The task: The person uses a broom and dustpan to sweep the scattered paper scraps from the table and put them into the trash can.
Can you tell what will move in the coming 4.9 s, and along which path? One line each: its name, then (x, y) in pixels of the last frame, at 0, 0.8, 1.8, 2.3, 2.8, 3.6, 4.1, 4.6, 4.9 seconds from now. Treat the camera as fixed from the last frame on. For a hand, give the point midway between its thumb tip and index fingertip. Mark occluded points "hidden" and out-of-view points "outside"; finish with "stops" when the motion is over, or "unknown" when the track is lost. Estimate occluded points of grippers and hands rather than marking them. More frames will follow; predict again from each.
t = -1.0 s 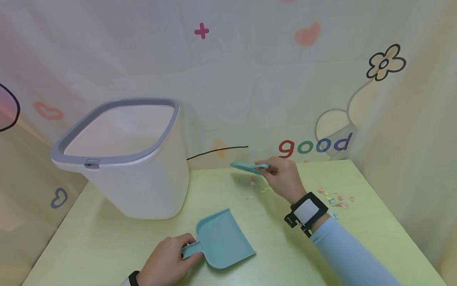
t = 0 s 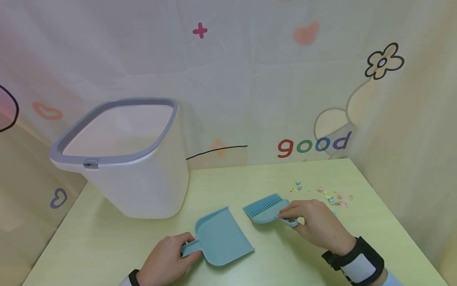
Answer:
light blue dustpan: (221, 238) (232, 237) (236, 237) (236, 237) (236, 238) (231, 238) (231, 235) (223, 201) (209, 168)
small light blue hand broom: (268, 210) (290, 210) (317, 212) (303, 230) (275, 216) (267, 219) (291, 208) (290, 213) (288, 214)
pastel paper scraps: hidden (267, 220) (222, 242) (222, 242) (221, 242) (217, 242) (218, 239) (209, 208) (196, 182)
left hand: (206, 243) (215, 245) (221, 241) (221, 240) (221, 242) (216, 243) (216, 239) (207, 211) (192, 186)
right hand: (284, 214) (285, 191) (319, 194) (298, 207) (277, 200) (273, 201) (290, 190) stops

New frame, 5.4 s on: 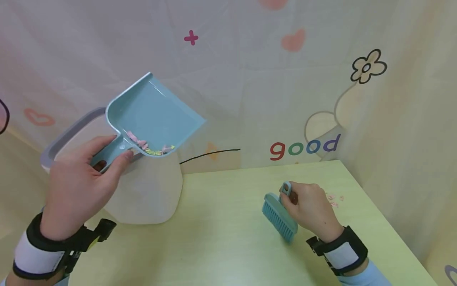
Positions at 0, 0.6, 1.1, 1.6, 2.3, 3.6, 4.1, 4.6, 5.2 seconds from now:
light blue dustpan: (149, 119) (109, 100) (116, 108) (112, 106) (200, 178) (236, 238) stops
small light blue hand broom: (281, 214) (281, 215) (280, 215) (280, 215) (279, 214) (319, 190) (302, 203) (279, 187) (275, 197)
pastel paper scraps: (148, 148) (115, 131) hidden hidden hidden hidden hidden hidden hidden
pastel paper scraps: hidden hidden hidden hidden hidden (307, 213) (294, 210) (264, 217) (264, 217)
left hand: (137, 147) (101, 126) (101, 128) (107, 141) (183, 206) (215, 247) stops
right hand: (282, 193) (282, 194) (282, 194) (282, 194) (281, 193) (321, 176) (303, 187) (285, 180) (281, 186)

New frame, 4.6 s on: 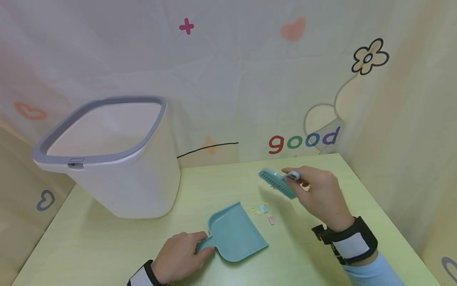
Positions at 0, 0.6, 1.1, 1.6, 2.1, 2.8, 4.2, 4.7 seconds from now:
light blue dustpan: (234, 234) (234, 233) (235, 233) (234, 233) (234, 234) (229, 234) (224, 222) (210, 197)
small light blue hand broom: (278, 182) (274, 192) (282, 202) (270, 208) (259, 200) (264, 213) (288, 209) (295, 220)
pastel paper scraps: (264, 212) (264, 212) (264, 212) (262, 211) (223, 242) (219, 243) (215, 232) (200, 209)
left hand: (212, 242) (212, 243) (212, 243) (213, 243) (214, 243) (211, 239) (204, 232) (190, 208)
right hand: (285, 175) (281, 181) (281, 184) (262, 192) (267, 187) (262, 194) (293, 185) (295, 196)

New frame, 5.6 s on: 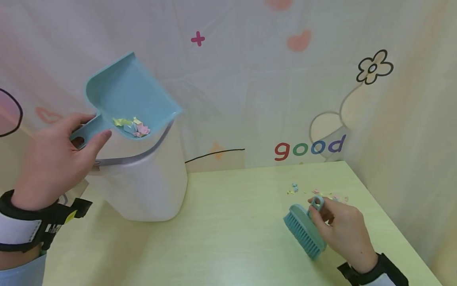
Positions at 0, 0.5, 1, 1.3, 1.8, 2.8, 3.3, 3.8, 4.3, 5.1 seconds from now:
light blue dustpan: (129, 99) (120, 112) (106, 94) (135, 120) (222, 196) (243, 233) stops
small light blue hand broom: (306, 229) (307, 230) (307, 230) (306, 231) (307, 231) (311, 178) (311, 173) (292, 173) (295, 175) (279, 198)
pastel paper scraps: (293, 188) (293, 188) (293, 188) (293, 188) (293, 188) (293, 188) (293, 188) (293, 188) (295, 192) (277, 208)
left hand: (114, 128) (103, 131) (98, 131) (124, 157) (208, 216) (228, 240) stops
right hand: (308, 203) (308, 203) (308, 203) (308, 202) (308, 203) (317, 164) (310, 159) (297, 160) (297, 169) (277, 194)

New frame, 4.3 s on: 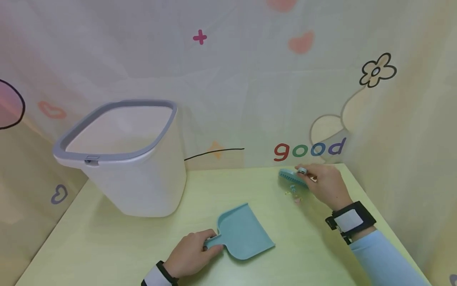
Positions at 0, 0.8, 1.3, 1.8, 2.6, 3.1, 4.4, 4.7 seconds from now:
light blue dustpan: (241, 233) (242, 232) (241, 232) (239, 232) (233, 233) (235, 233) (199, 168) (178, 135)
small light blue hand broom: (294, 176) (277, 199) (259, 212) (272, 198) (266, 205) (262, 217) (327, 232) (327, 234)
pastel paper scraps: (294, 193) (275, 208) (261, 220) (231, 244) (223, 245) (227, 245) (195, 192) (178, 162)
left hand: (225, 240) (225, 240) (224, 239) (222, 239) (216, 236) (216, 236) (180, 182) (159, 157)
right hand: (296, 171) (276, 195) (262, 199) (278, 182) (264, 199) (272, 186) (330, 203) (330, 205)

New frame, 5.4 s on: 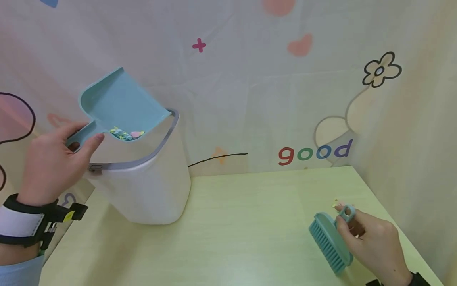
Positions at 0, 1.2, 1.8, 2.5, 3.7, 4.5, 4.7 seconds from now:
light blue dustpan: (120, 107) (126, 115) (132, 117) (128, 119) (129, 115) (207, 180) (220, 197)
small light blue hand broom: (331, 241) (321, 233) (315, 231) (317, 232) (324, 237) stops
left hand: (109, 133) (114, 135) (119, 133) (117, 136) (116, 150) (188, 202) (201, 214)
right hand: (334, 210) (320, 206) (316, 204) (318, 206) (322, 208) stops

